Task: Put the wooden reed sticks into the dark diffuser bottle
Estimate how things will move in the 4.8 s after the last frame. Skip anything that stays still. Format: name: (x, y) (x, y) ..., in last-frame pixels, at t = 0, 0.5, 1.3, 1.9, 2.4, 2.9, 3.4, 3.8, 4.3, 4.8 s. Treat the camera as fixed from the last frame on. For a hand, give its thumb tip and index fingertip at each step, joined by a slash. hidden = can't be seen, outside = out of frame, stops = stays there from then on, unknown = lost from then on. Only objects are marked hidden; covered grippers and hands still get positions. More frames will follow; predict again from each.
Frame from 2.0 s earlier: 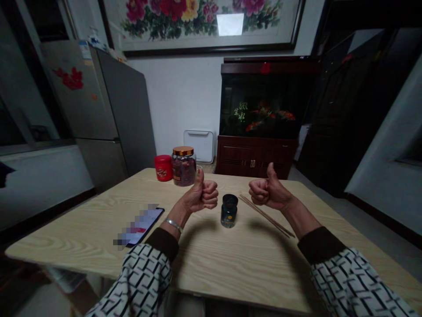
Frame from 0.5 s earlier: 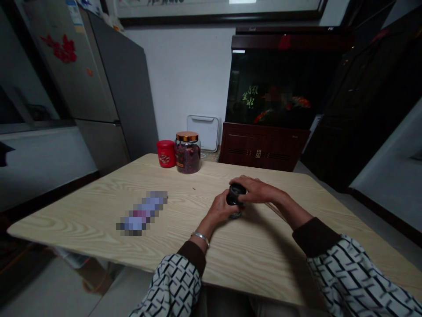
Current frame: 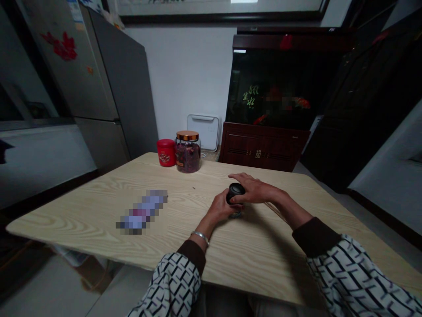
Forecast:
dark round bottle lid: (237, 189) (247, 169) (243, 225) stops
wooden reed stick: hidden hidden hidden (269, 204) (270, 176) (269, 160) (248, 169) (244, 167) stops
wooden reed stick: hidden hidden hidden hidden hidden hidden hidden hidden (267, 203) (273, 166)
right hand: (234, 199)/(228, 179) (248, 177)/(245, 165) (261, 206)/(262, 204) (270, 203)/(271, 205) (269, 178)/(269, 179) (258, 169)/(258, 170) (241, 182)/(241, 184) (266, 196)/(267, 198) (266, 198)/(266, 200) (266, 172)/(269, 173)

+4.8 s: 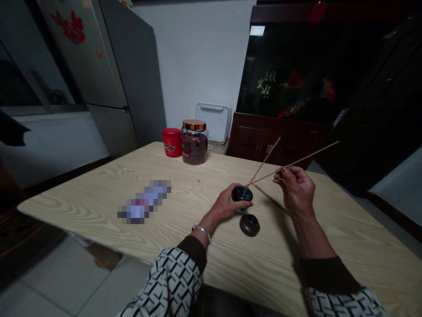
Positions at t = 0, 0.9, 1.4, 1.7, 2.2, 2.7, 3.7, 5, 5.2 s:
wooden reed stick: (295, 163) (264, 165) stops
wooden reed stick: hidden hidden (276, 202) (278, 202) (299, 174) (293, 157) (260, 163) stops
wooden reed stick: hidden hidden hidden hidden hidden hidden (278, 206) (288, 161) (274, 161)
right hand: (282, 169)/(285, 171) (275, 193)/(275, 195) (276, 200)/(275, 202) (278, 197)/(277, 200) (300, 172)/(302, 167) (286, 163)/(291, 161) (277, 201)/(275, 203) (285, 163)/(288, 161) (271, 164)/(273, 162)

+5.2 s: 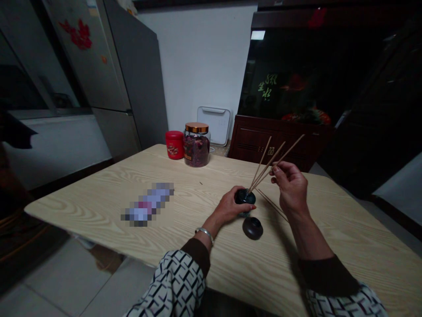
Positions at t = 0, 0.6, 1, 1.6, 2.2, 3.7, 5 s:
wooden reed stick: (277, 164) (265, 169) (265, 169) (265, 169) (265, 169) hidden hidden
wooden reed stick: hidden hidden (278, 209) (291, 183) (291, 162) hidden hidden
wooden reed stick: hidden hidden hidden (281, 213) (281, 213) (275, 197) (258, 166)
right hand: (274, 168)/(276, 165) (275, 192)/(273, 193) (277, 204)/(276, 206) (293, 176)/(291, 172) (289, 162)/(291, 159) (278, 198)/(277, 199) (254, 178)/(254, 179)

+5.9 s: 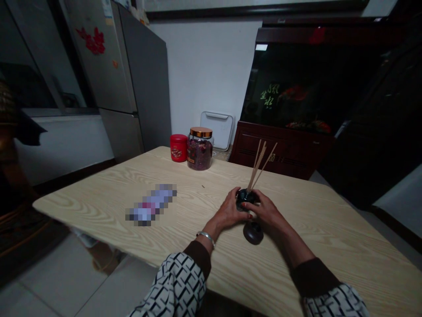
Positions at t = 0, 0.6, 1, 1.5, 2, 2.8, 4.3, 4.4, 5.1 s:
dark round bottle lid: (253, 232) (253, 232) (253, 232) (253, 232) (253, 232) (253, 232) (265, 183) (257, 178) (247, 186)
dark glass diffuser bottle: (246, 202) (249, 188) (249, 188) (249, 188) (249, 188) (244, 194) (244, 199) stops
left hand: (251, 218)/(241, 188) (241, 206)/(241, 193) (264, 156)/(257, 117) (244, 171)/(236, 130) (239, 174)/(234, 145) (250, 207)/(243, 183) (250, 211)/(244, 192) stops
right hand: (245, 203)/(246, 193) (259, 196)/(259, 192) (348, 151)/(341, 110) (355, 173)/(346, 135) (325, 176)/(315, 147) (243, 185)/(243, 182) (263, 185)/(264, 175) (258, 178)/(262, 173) (247, 191)/(247, 179)

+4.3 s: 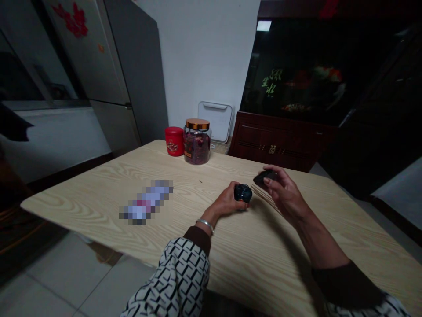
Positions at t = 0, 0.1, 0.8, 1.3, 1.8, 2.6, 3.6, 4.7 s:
dark round bottle lid: (265, 180) (257, 174) (246, 182) (247, 183) (247, 183) (247, 183) (257, 186) (257, 186)
dark glass diffuser bottle: (243, 195) (243, 196) (243, 196) (243, 197) (243, 197) (242, 196) (252, 204) (252, 204)
left hand: (250, 208)/(243, 188) (250, 208)/(243, 189) (250, 207)/(244, 188) (250, 207)/(244, 189) (251, 207)/(244, 188) (249, 205)/(244, 190) (244, 101)/(233, 143) (236, 155)/(232, 181)
right hand: (263, 183)/(265, 171) (258, 175)/(263, 169) (246, 188)/(246, 175) (261, 185)/(265, 172) (265, 177)/(263, 171) (245, 188)/(249, 177) (386, 111)/(346, 161) (310, 162)/(302, 195)

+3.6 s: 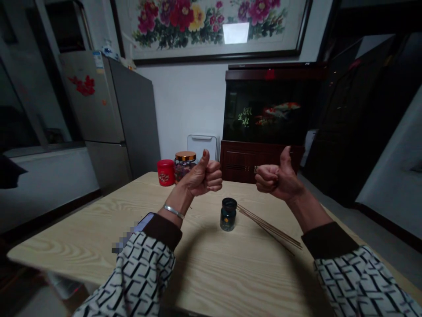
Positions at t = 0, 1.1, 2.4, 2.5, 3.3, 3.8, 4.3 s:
dark round bottle lid: (229, 203) (229, 203) (227, 202) (226, 202) (226, 203) (227, 203) (229, 194)
left hand: (208, 148)/(206, 173) (211, 180)/(212, 201) (231, 223)/(227, 204) (233, 224)/(231, 209) stops
right hand: (286, 147)/(276, 178) (265, 179)/(264, 205) (222, 205)/(230, 198) (221, 207)/(230, 202) (228, 217)/(217, 195) (223, 214)/(224, 197) (230, 202)/(226, 189)

